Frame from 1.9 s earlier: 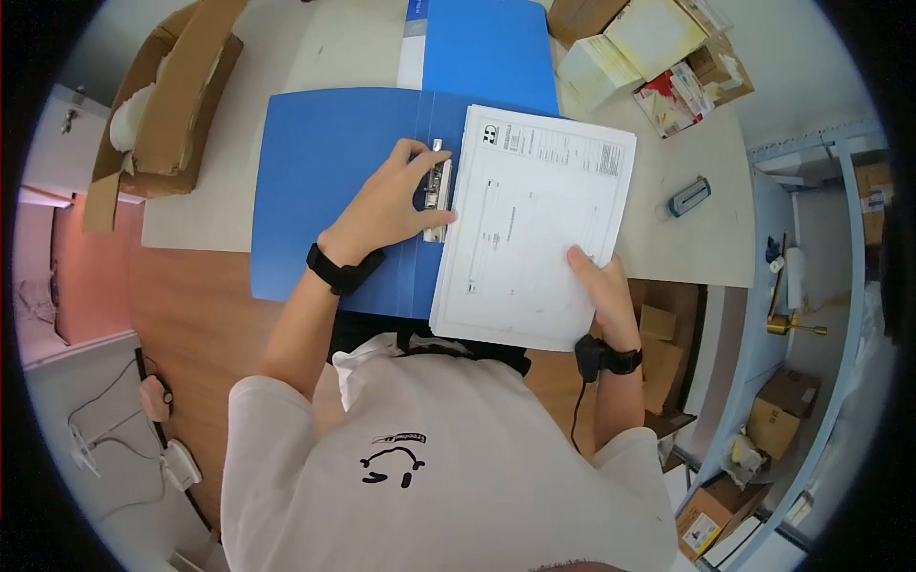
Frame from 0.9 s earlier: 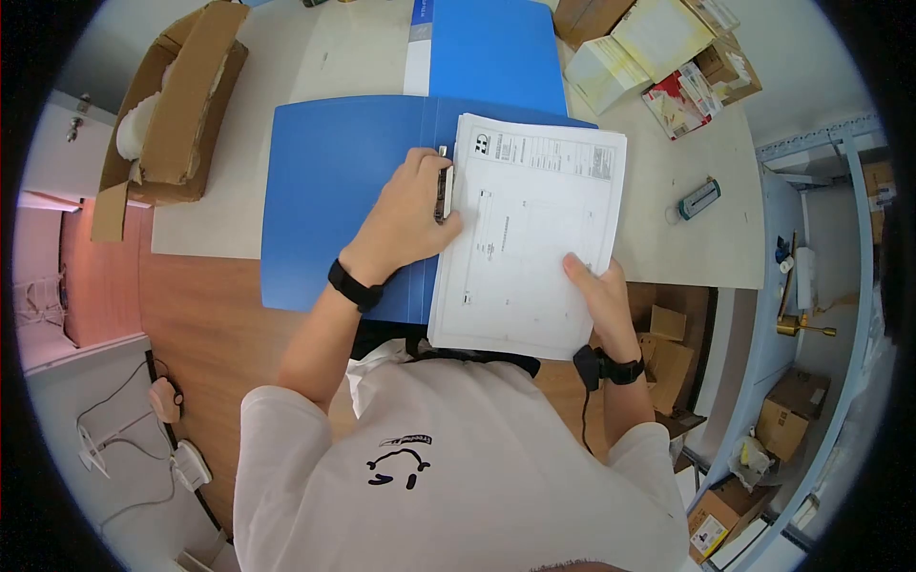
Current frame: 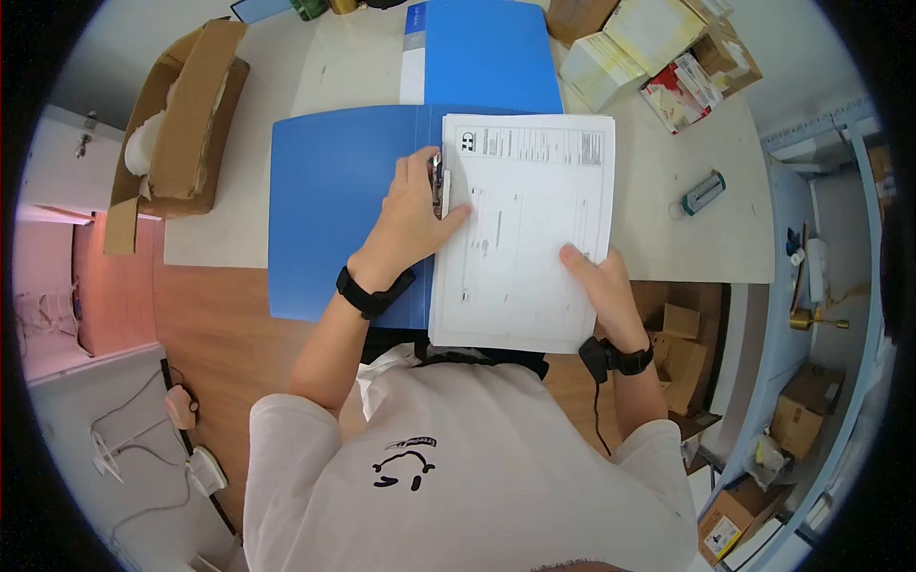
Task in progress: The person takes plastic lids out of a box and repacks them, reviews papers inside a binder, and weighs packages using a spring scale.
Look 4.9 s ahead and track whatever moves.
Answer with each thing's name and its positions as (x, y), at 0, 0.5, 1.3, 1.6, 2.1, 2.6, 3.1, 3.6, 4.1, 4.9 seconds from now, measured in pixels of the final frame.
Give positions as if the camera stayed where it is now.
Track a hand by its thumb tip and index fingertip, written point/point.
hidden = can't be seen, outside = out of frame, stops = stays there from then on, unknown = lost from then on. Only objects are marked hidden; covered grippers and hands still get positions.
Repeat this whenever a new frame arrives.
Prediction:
dark blue folder: (418, 212) (418, 212) (418, 212) (418, 212) (418, 212) (418, 212) (418, 212) (418, 212) (419, 221) (507, 229)
left hand: (459, 206)/(431, 151) (456, 216)/(427, 154) (454, 232)/(428, 160) (452, 239)/(428, 176) (446, 251)/(424, 178) (434, 270)/(425, 176) (425, 269)/(429, 180) (416, 236)/(420, 177) (302, 229)/(278, 200) (482, 347)/(502, 291)
right hand: (565, 247)/(561, 234) (570, 245)/(575, 218) (575, 239)/(595, 207) (504, 211)/(507, 177) (442, 214)/(438, 211) (445, 280)/(440, 269) (436, 284)/(433, 275) (425, 286)/(420, 279) (571, 289)/(593, 266) (557, 318)/(551, 302)

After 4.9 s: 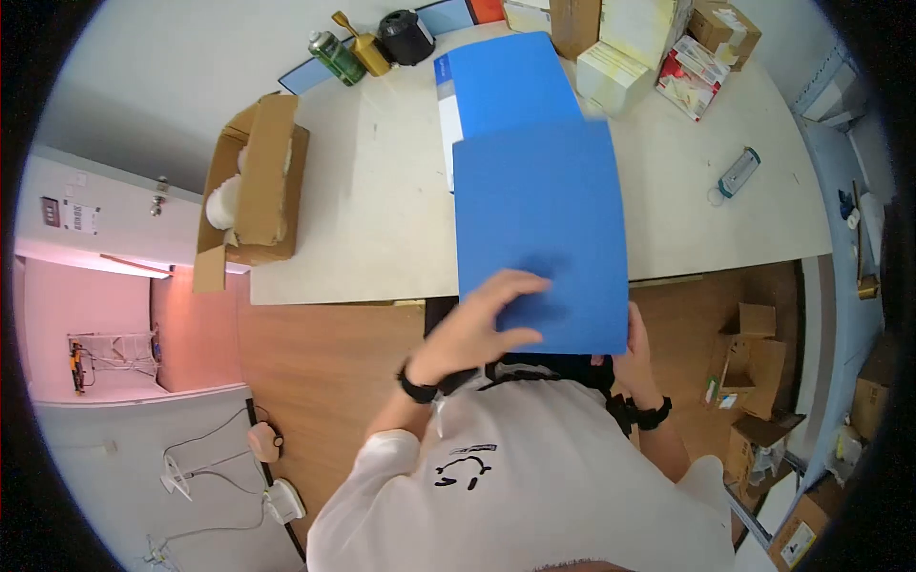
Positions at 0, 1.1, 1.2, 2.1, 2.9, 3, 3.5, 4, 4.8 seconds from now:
dark blue folder: (541, 236) (317, 145) stops
bright blue folder: (504, 89) (504, 89) (516, 112) (427, 209) (429, 202) (433, 223) stops
left hand: (532, 343)/(544, 291) (482, 193)/(467, 151) (503, 184)/(495, 138) (362, 279)/(330, 276) (414, 239)/(399, 200) (427, 237)/(422, 195) (434, 224)/(441, 162) (443, 191)/(445, 180) (494, 290)/(456, 241)
right hand: (610, 318)/(605, 305) (520, 273)/(512, 261) (547, 257)/(541, 243) (567, 234)/(571, 200) (551, 261)/(560, 212) (547, 286)/(555, 230) (568, 297)/(565, 243) (601, 277)/(590, 232) (584, 240)/(604, 215)

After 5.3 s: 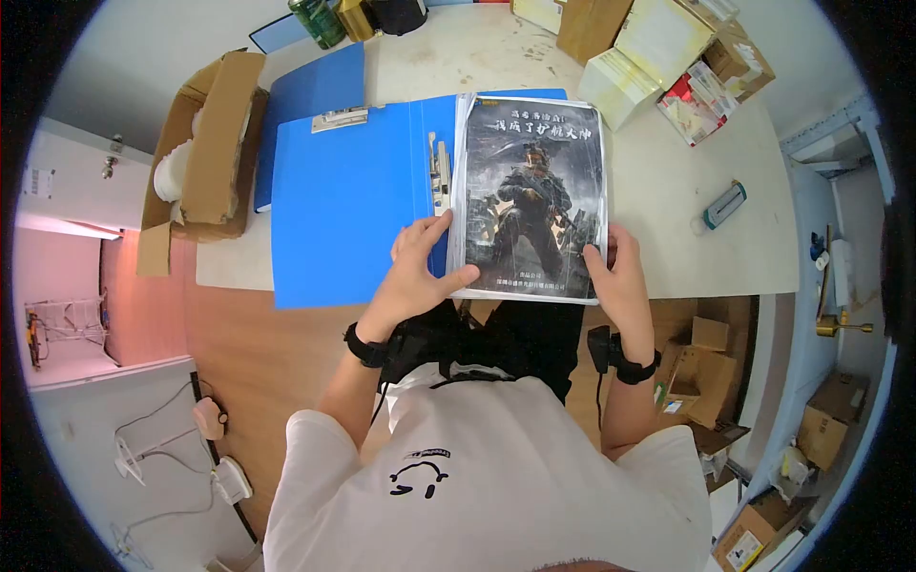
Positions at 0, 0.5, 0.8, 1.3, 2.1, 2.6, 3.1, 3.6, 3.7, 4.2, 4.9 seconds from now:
papers with soldier poster cover: (530, 199) (532, 244) (533, 246) (584, 264) (443, 207) (444, 202) (432, 201) stops
left hand: (473, 275)/(444, 212) (449, 252)/(442, 236) (450, 259)/(446, 244) (447, 269)/(445, 242) (367, 196)/(385, 167) (377, 209)/(378, 175) (352, 198)/(365, 176) (351, 198)/(362, 174) (352, 197)/(361, 173) (358, 193)/(367, 170) (357, 189)/(364, 170)
right hand: (587, 250)/(608, 228) (570, 324)/(585, 305) (567, 324)/(560, 304) (637, 353)/(638, 318) (518, 264)/(515, 220) (532, 225)/(532, 215) (521, 221)/(521, 208) (524, 222)/(523, 217) (524, 223)/(523, 215) (518, 206)/(516, 201) (527, 215)/(532, 203)

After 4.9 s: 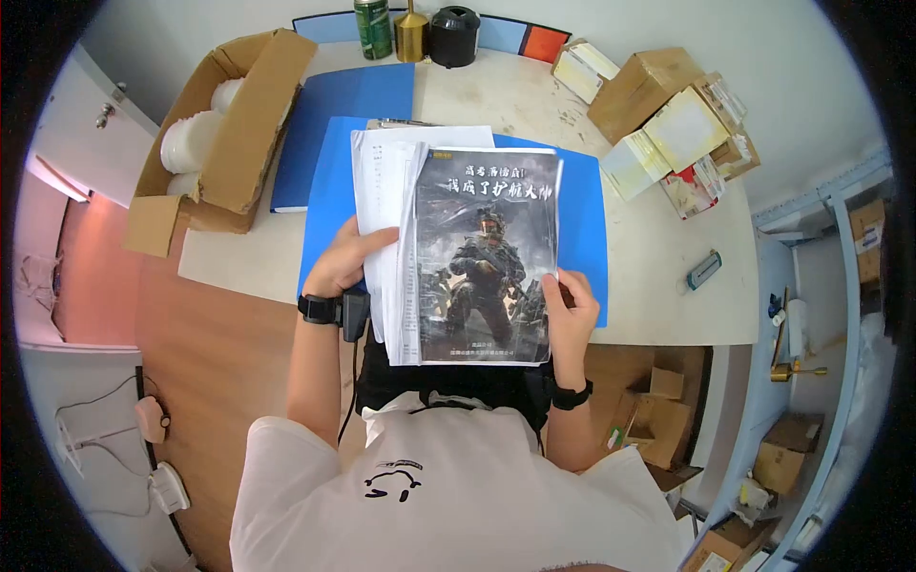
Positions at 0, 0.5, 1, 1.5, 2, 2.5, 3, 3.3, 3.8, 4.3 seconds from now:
papers with soldier poster cover: (482, 255) (484, 253) (482, 258) (497, 265) (562, 243) (550, 238) stops
printed table forms: hidden (420, 212) (416, 217) (395, 244) (403, 244) (407, 262) (434, 263) (465, 254) (509, 208) (540, 216)
sheet with red handwriting: hidden hidden hidden hidden hidden hidden (341, 246) (364, 251) (385, 246) (404, 247)
left hand: (398, 231)/(398, 211) (406, 213)/(404, 199) (412, 232)/(411, 210) (363, 237)/(364, 215) (348, 244)/(351, 226) (352, 259)/(355, 240) stops
right hand: (547, 279)/(551, 269) (546, 316)/(549, 307) (511, 346)/(506, 331) (569, 326)/(564, 306) (617, 306)/(621, 289) (478, 342)/(483, 335) (509, 320)/(509, 306) (534, 320)/(527, 314) (539, 309)/(538, 298) (582, 283)/(587, 272)

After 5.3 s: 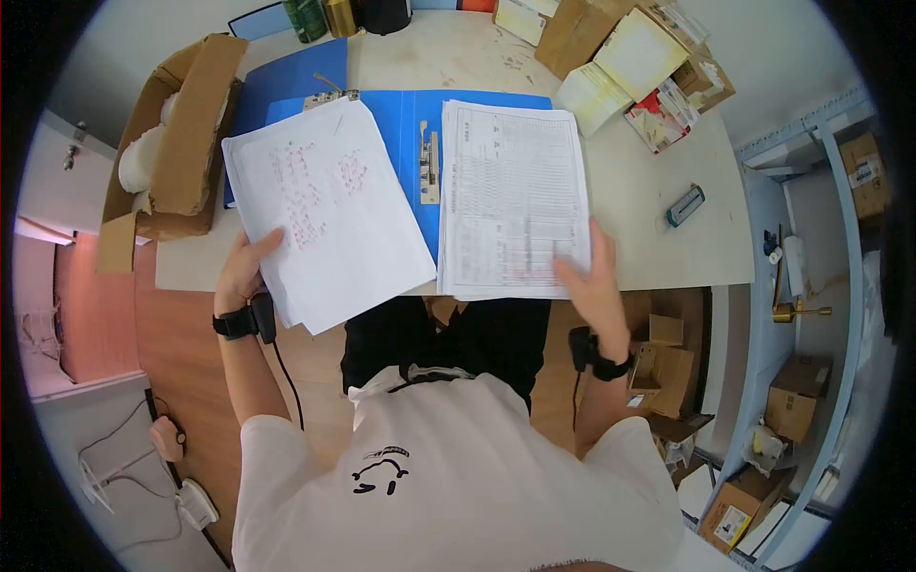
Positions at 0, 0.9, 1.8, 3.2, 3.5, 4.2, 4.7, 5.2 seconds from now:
printed table forms: (515, 200) (498, 170) (499, 196) (514, 152) hidden hidden hidden hidden
sheet with red handwriting: (334, 212) (320, 207) (336, 164) (385, 186) (514, 152) (481, 158) hidden hidden
printed text sheet: hidden hidden hidden hidden (368, 205) (352, 205) (502, 163) (496, 164)
stack of printed text pages: hidden hidden hidden hidden hidden hidden (351, 191) (324, 198)
left hand: (280, 232)/(278, 214) (269, 233)/(266, 214) (284, 178)/(281, 158) (319, 201)/(320, 180) (305, 201)/(317, 188) (286, 187)/(316, 167) (308, 181)/(321, 170) (279, 208)/(291, 176)
right hand: (562, 261)/(592, 219) (552, 224)/(567, 195) (560, 251)/(553, 242) (480, 207)/(483, 201) (573, 184)/(568, 183) (498, 193)/(498, 173) (557, 172)/(560, 165) (549, 179)/(569, 151)

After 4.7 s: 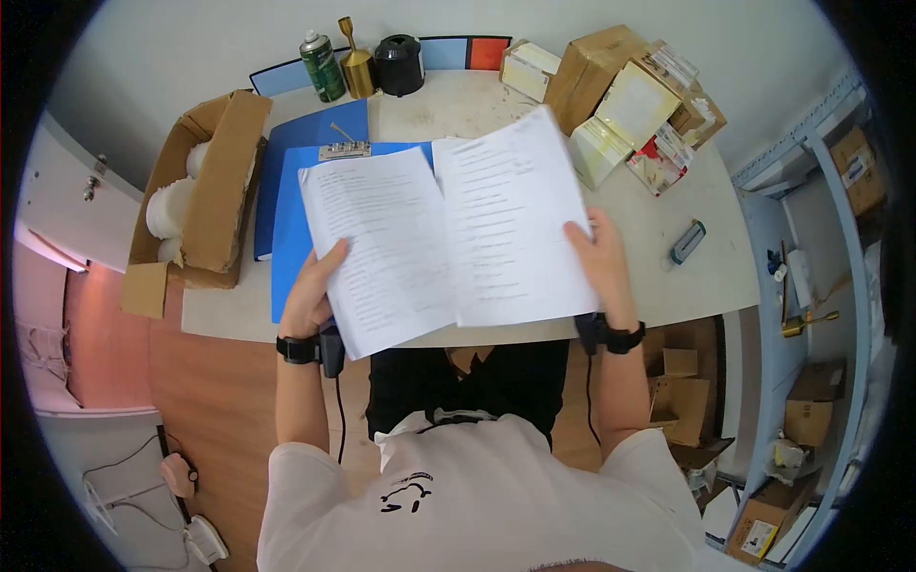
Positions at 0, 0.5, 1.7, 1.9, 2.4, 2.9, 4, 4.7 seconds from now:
stack of printed text pages: (382, 250) (360, 258) (511, 227) (514, 229) (521, 279) (536, 238) (567, 211) (577, 235)
left hand: (343, 241)/(352, 230) (320, 266)/(327, 236) (479, 265)/(458, 233) (479, 255)/(468, 231) (487, 301)/(472, 255) (480, 293)/(461, 221) (521, 171)/(455, 89) (520, 167)/(500, 153)
right hand: (567, 226)/(570, 219) (560, 233)/(577, 205) (554, 254)/(568, 228) (557, 262)/(567, 238) (568, 338)/(581, 313) (581, 292)/(581, 261) (617, 218)/(658, 174) (653, 202)/(688, 186)

